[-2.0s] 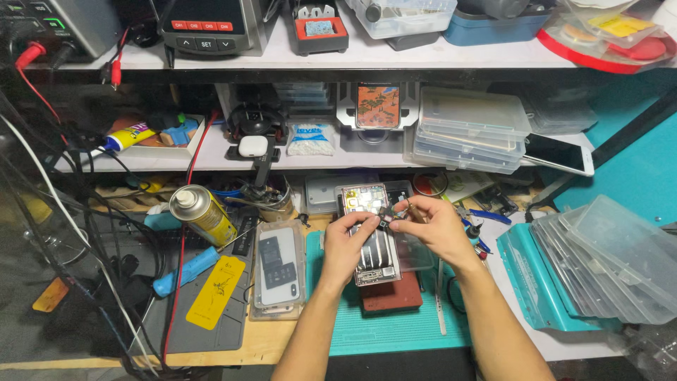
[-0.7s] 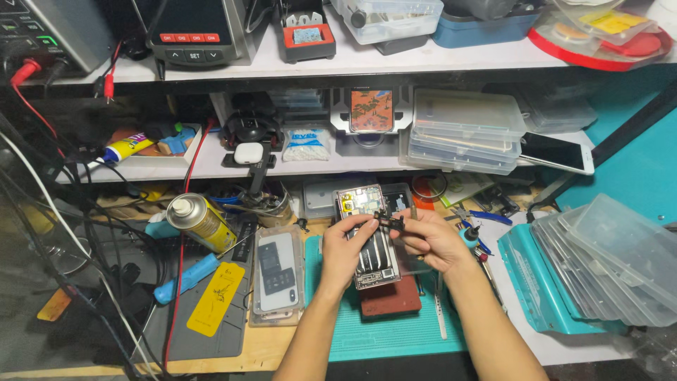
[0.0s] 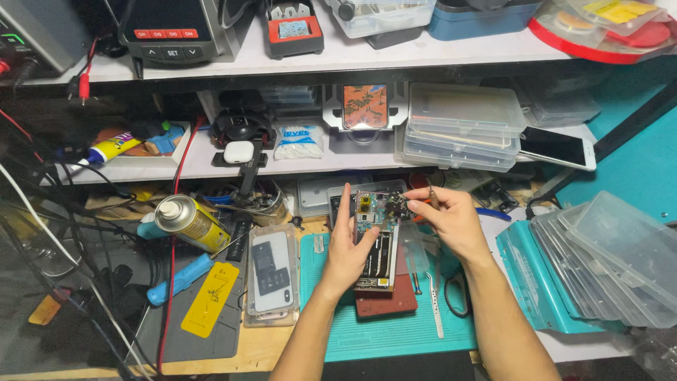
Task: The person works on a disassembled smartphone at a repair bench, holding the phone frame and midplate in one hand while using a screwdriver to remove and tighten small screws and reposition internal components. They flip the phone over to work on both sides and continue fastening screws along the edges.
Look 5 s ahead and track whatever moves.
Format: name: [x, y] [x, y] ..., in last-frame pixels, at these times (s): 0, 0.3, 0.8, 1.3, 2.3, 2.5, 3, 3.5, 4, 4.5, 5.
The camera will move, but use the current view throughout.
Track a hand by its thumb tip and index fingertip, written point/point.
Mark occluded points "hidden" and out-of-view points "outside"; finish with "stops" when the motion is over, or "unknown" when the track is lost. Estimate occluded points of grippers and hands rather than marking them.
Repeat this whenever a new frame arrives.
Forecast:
gold precision screwdriver: [434, 199] [426, 201] [424, 206] [422, 207] [416, 208] [413, 210] [410, 210] [410, 211] [423, 208] [416, 211] [415, 213]
left hand: [376, 231]/[347, 185] [382, 234]/[368, 193] [381, 237]/[371, 198] [382, 237]/[373, 198] [382, 231]/[375, 202] [383, 232]/[374, 203] [385, 225]/[378, 202] [382, 221]/[377, 205] [375, 219]/[373, 207] [373, 221]/[372, 208] [376, 218]/[370, 213]
right hand: [412, 206]/[408, 196] [405, 208]/[403, 203] [405, 212]/[404, 206] [405, 213]/[404, 207] [399, 213]/[400, 202] [399, 212]/[398, 203] [398, 210]/[398, 202] [401, 210]/[397, 201] [402, 210]/[401, 197] [397, 215]/[395, 213] [396, 218]/[394, 213]

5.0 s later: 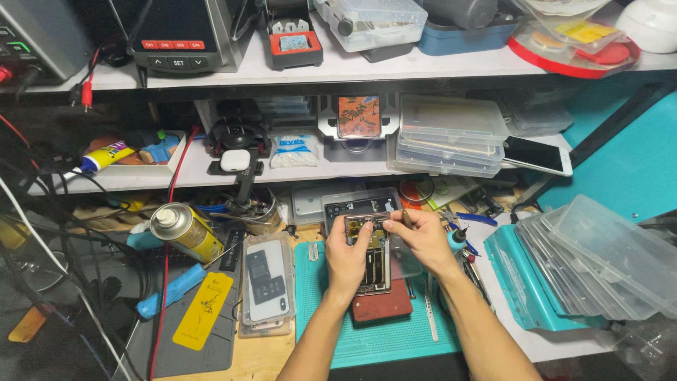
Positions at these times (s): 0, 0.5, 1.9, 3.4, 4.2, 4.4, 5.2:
disassembled smartphone frame: [369, 253] [366, 258] [369, 261] [370, 258] [365, 264] [360, 270] [342, 194]
left hand: [369, 224]/[363, 219] [364, 222]/[362, 217] [367, 223]/[367, 216] [371, 231]/[368, 214] [371, 237]/[369, 220] [375, 246]/[374, 221] [361, 230]/[342, 209]
right hand: [388, 224]/[386, 220] [388, 224]/[383, 221] [385, 226]/[390, 230] [386, 223]/[388, 226] [393, 223]/[388, 223] [385, 236]/[392, 240] [386, 213]/[384, 216]

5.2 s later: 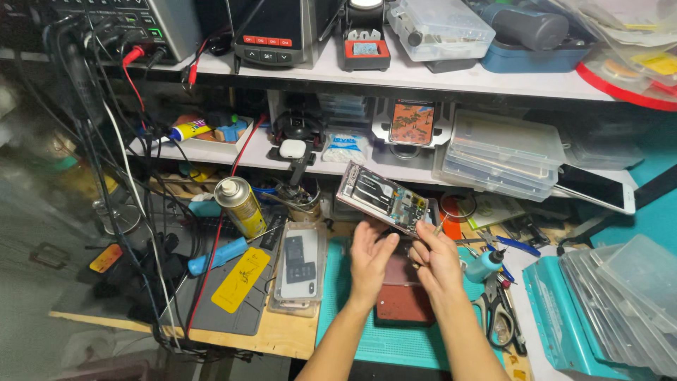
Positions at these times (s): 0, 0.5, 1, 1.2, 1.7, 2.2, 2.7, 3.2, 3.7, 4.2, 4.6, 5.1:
disassembled smartphone frame: [382, 199] [355, 212] [335, 207] [340, 212] [342, 215] [345, 215] [349, 213] [351, 212] [358, 211] [376, 209] stops
gold precision screwdriver: [438, 230] [426, 238] [455, 242] [452, 251] [423, 264] [434, 260] [451, 242] [437, 236] [459, 227] [445, 233] stops
left hand: [395, 235]/[380, 213] [389, 232]/[391, 221] [369, 228]/[368, 217] [373, 232]/[374, 223] [375, 234]/[375, 224] [377, 235]/[378, 226] [380, 234]/[383, 225] [381, 238]/[376, 226] [379, 238]/[359, 208] [395, 239]/[386, 213] stops
right hand: [422, 225]/[420, 227] [429, 237]/[426, 223] [460, 237]/[442, 220] [435, 238]/[425, 231] [425, 257]/[414, 244] [430, 249]/[425, 241] [435, 244]/[436, 237] [431, 244]/[439, 226] [449, 234]/[456, 221] [436, 240]/[448, 227] [432, 241]/[442, 230] [431, 242]/[441, 231]

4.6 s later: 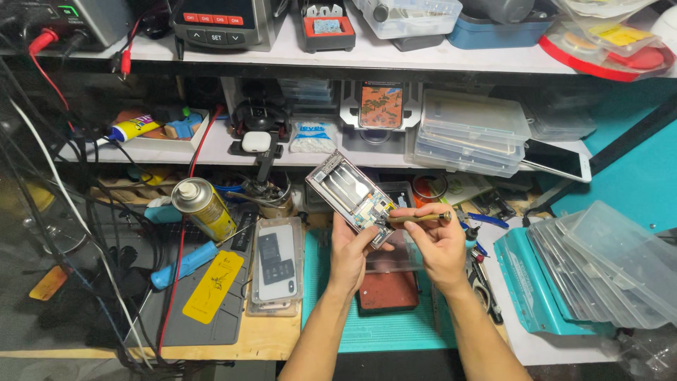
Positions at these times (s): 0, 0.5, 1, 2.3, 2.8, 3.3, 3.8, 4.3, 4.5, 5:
gold precision screwdriver: [420, 218] [419, 218] [418, 219] [405, 226] [408, 218] [415, 211] [413, 215] [410, 211] [397, 225] [397, 228]
left hand: [374, 225]/[363, 199] [374, 225]/[363, 198] [372, 224]/[360, 197] [370, 226]/[352, 206] [377, 231]/[364, 216] [381, 229]/[365, 209] [379, 228]/[357, 207] [369, 226]/[357, 217] [364, 222]/[359, 222] [369, 224]/[364, 220]
right hand: [409, 225]/[419, 212] [409, 225]/[418, 214] [407, 226]/[416, 214] [395, 232]/[406, 213] [408, 223]/[425, 188] [408, 218]/[430, 180] [403, 223]/[425, 185] [404, 217]/[422, 190] [397, 226]/[398, 222] [390, 232]/[391, 226]

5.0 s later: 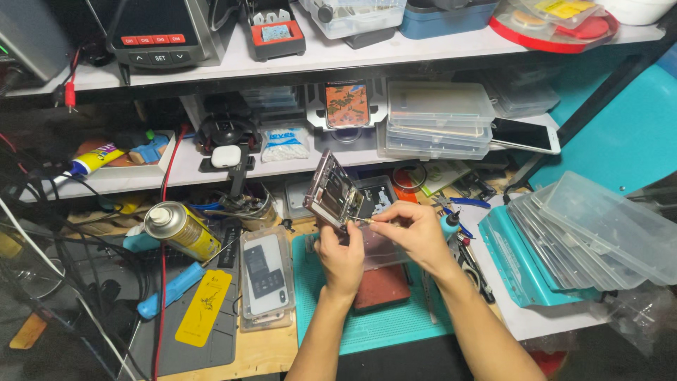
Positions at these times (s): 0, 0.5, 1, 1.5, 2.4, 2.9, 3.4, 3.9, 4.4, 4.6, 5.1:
disassembled smartphone frame: [334, 194] [331, 196] [339, 193] [342, 192] [341, 189] [334, 191] [334, 194] [335, 194] [327, 194] [325, 195] [319, 194]
left hand: [353, 222]/[348, 219] [352, 223]/[345, 221] [352, 224]/[347, 225] [353, 222]/[345, 222] [354, 219]/[347, 220] [349, 220]/[343, 213] [350, 222]/[345, 219] [352, 223]/[346, 217] [346, 223]/[339, 221] [344, 224]/[337, 220] [345, 223]/[334, 215]
right hand: [375, 227]/[375, 221] [377, 232]/[373, 224] [372, 232]/[375, 220] [374, 228]/[375, 223] [369, 229]/[377, 217] [368, 225]/[370, 219] [369, 227]/[368, 227] [369, 230]/[373, 216] [363, 229]/[365, 215] [366, 230]/[362, 224] [370, 223]/[365, 211]

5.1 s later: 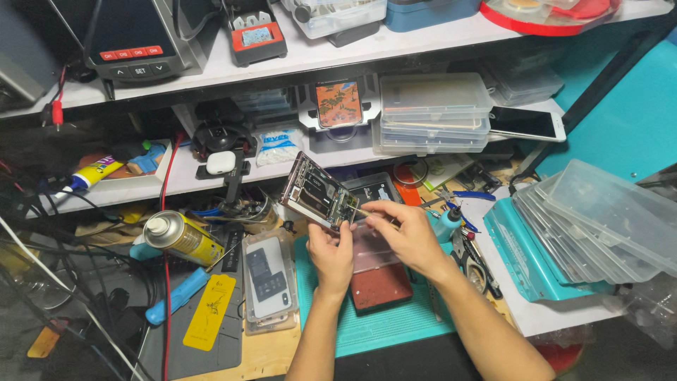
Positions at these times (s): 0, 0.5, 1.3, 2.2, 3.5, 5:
disassembled smartphone frame: [318, 195] [333, 194] [343, 190] [286, 204] [281, 213] [323, 216]
gold precision screwdriver: [372, 217] [370, 220] [372, 219] [386, 220] hidden [412, 173]
black midplate with charging coil sheet: [371, 193] [371, 193] [371, 193] [371, 193] [364, 201] [370, 173]
left hand: [346, 222]/[335, 215] [357, 226]/[347, 224] [361, 227]/[351, 218] [318, 225]/[297, 200] [303, 247]/[277, 219] [326, 252]/[313, 218]
right hand: [371, 221]/[366, 209] [360, 222]/[360, 214] [361, 227]/[366, 216] [383, 231]/[384, 224] [374, 210]/[368, 184] [390, 181]/[394, 180]

